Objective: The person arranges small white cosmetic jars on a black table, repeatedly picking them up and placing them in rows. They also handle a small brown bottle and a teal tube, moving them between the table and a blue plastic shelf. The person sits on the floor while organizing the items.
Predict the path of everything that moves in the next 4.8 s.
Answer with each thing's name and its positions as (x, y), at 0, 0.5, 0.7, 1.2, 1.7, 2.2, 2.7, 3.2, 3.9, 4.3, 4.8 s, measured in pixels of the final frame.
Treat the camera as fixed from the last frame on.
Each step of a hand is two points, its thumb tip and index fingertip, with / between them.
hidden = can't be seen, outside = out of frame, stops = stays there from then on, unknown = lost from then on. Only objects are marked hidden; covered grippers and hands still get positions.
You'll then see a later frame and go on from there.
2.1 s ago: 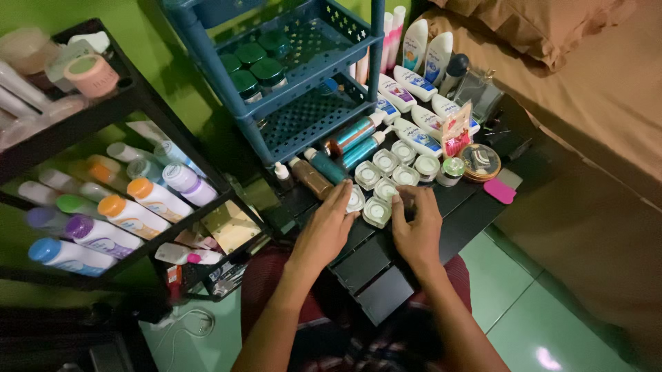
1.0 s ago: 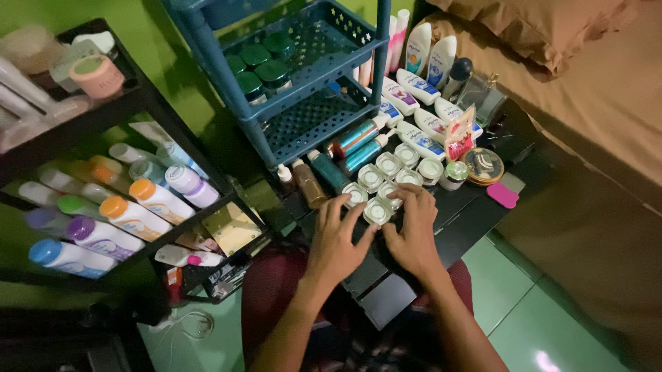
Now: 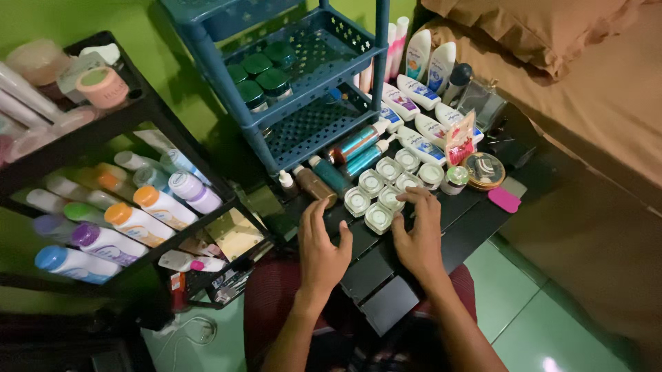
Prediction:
clear square jar with green lid: (279, 55) (279, 55) (279, 55) (279, 55) (279, 55) (279, 55) (279, 55) (279, 55) hidden hidden (306, 31)
left hand: (343, 223)/(326, 198) (385, 237)/(371, 208) (384, 234)/(373, 211) (376, 229)/(368, 208) (372, 230)/(362, 208) (367, 226)/(360, 207) (346, 211)/(340, 194) (305, 140)/(298, 107) (291, 89)/(276, 74) (279, 79)/(272, 73) (285, 75)/(275, 47)
right hand: (398, 215)/(401, 198) (407, 211)/(422, 192) (406, 210)/(422, 191) (386, 212)/(396, 187) (380, 212)/(389, 190) (429, 201)/(429, 195) (403, 189)/(403, 185) (346, 85)/(343, 78) (286, 65)/(280, 37) (280, 68)/(273, 46) (311, 49)/(315, 10)

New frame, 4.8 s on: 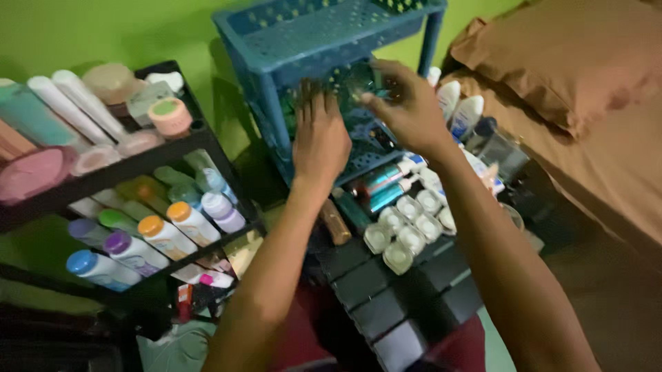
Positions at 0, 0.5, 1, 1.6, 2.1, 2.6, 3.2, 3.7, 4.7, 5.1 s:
clear square jar with green lid: (361, 83) (450, 206) (444, 233) (440, 237) (453, 248) (467, 244) (466, 252) (461, 248) stops
left hand: (333, 117)/(328, 92) (421, 220)/(428, 196) (439, 252)/(428, 220) (433, 252)/(430, 219) (438, 263)/(441, 230) (371, 219)/(385, 198) (408, 240)/(421, 223) (427, 258)/(432, 241) (427, 257)/(432, 241) (408, 247)/(412, 229)
right hand: (366, 100)/(372, 66) (477, 199)/(446, 194) (464, 226)/(436, 239) (461, 236)/(450, 233) (441, 256)/(457, 237) (456, 252)/(471, 241) (453, 259)/(477, 238) (455, 261)/(475, 246) (455, 261)/(475, 243) (461, 262)/(477, 247)

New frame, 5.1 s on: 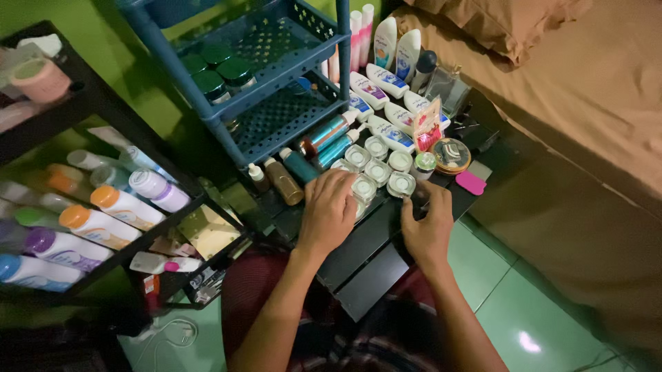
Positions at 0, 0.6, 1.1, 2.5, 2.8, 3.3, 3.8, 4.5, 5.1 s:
clear square jar with green lid: (401, 185) (401, 187) (385, 203) hidden hidden hidden hidden hidden hidden
clear square jar with yellow lid: hidden hidden hidden (194, 114) (194, 114) hidden hidden (325, 164) (367, 187)
left hand: (350, 193)/(353, 174) (347, 199)/(349, 180) (350, 204)/(352, 186) (207, 143)/(200, 122) (205, 133)/(215, 117) (199, 132)/(216, 126) (196, 137)/(199, 120) (274, 179)/(261, 157) (353, 189)/(352, 168)
right hand: (406, 199)/(419, 181) (399, 200)/(407, 184) (383, 218)/(391, 196) (251, 133)/(257, 119) (242, 136)/(239, 117) (226, 135)/(230, 125) (246, 128)/(248, 122) (323, 182)/(331, 141) (367, 198)/(382, 167)

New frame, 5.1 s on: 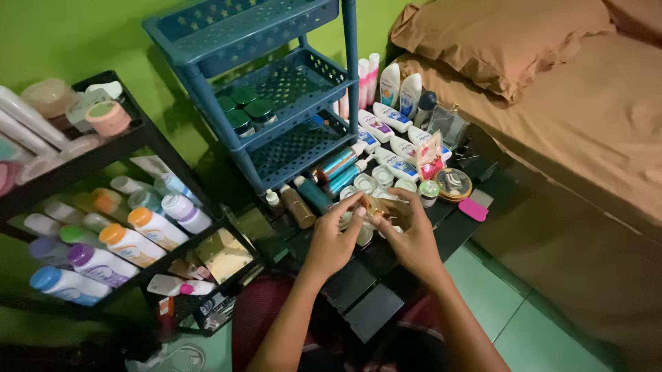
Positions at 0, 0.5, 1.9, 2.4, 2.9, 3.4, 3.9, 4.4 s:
clear square jar with yellow lid: (376, 210) (392, 200) (414, 214) (407, 212) stops
left hand: (364, 211)/(363, 192) (388, 213)/(380, 187) (385, 233)/(372, 209) (390, 235)/(368, 204) (394, 241)/(369, 208) (391, 240)/(368, 209) (386, 240)/(368, 209) (370, 242)/(369, 211)
right hand: (376, 220)/(390, 192) (395, 206)/(399, 193) (416, 215)/(427, 207) (416, 222)/(420, 215) (410, 225)/(419, 214) stops

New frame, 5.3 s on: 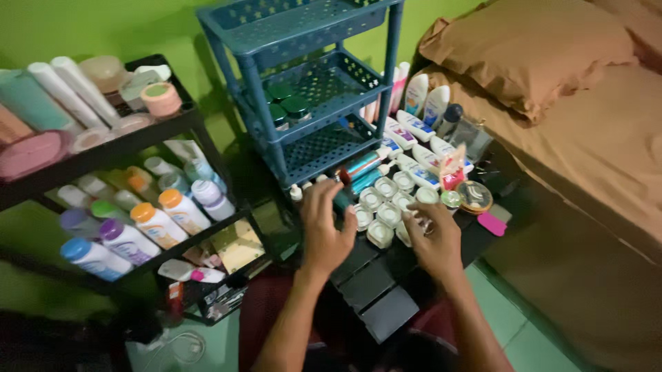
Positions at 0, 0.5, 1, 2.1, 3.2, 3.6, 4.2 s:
clear square jar with green lid: (296, 109) (296, 109) (296, 109) (292, 107) (371, 213) (374, 231) (371, 230)
left hand: (351, 207)/(339, 185) (292, 144)/(242, 112) (281, 118)/(244, 90) (280, 120)/(264, 108) (375, 227)/(360, 199) (381, 232)/(372, 214) (353, 217)/(365, 224)
right hand: (405, 217)/(412, 206) (320, 146)/(327, 136) (300, 107)/(304, 90) (291, 118)/(297, 101) (373, 231)/(384, 203) (377, 248)/(393, 218) (371, 249)/(386, 219)

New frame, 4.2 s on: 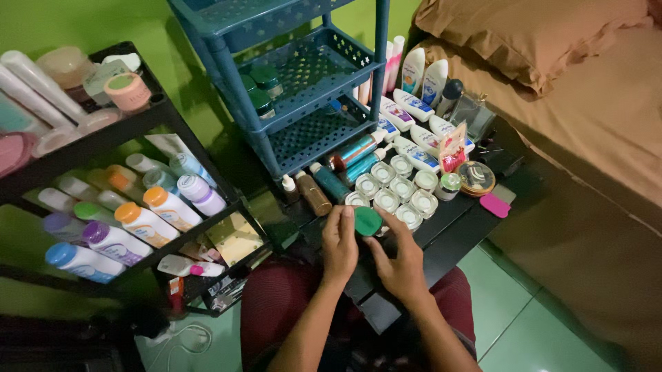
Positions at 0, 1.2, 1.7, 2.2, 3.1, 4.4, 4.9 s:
clear square jar with green lid: (367, 221) (391, 224) (420, 242) (403, 245) (401, 237) (405, 234) (405, 231)
left hand: (347, 210)/(360, 216) (353, 217)/(369, 226) (341, 212)/(363, 219) (339, 210)/(361, 217) (383, 232)/(379, 220) stops
right hand: (368, 242)/(382, 210) (392, 241)/(409, 210) (407, 250)/(435, 236) (389, 256)/(412, 243) (399, 256)/(420, 238) (403, 251)/(420, 235) (405, 245)/(423, 229)

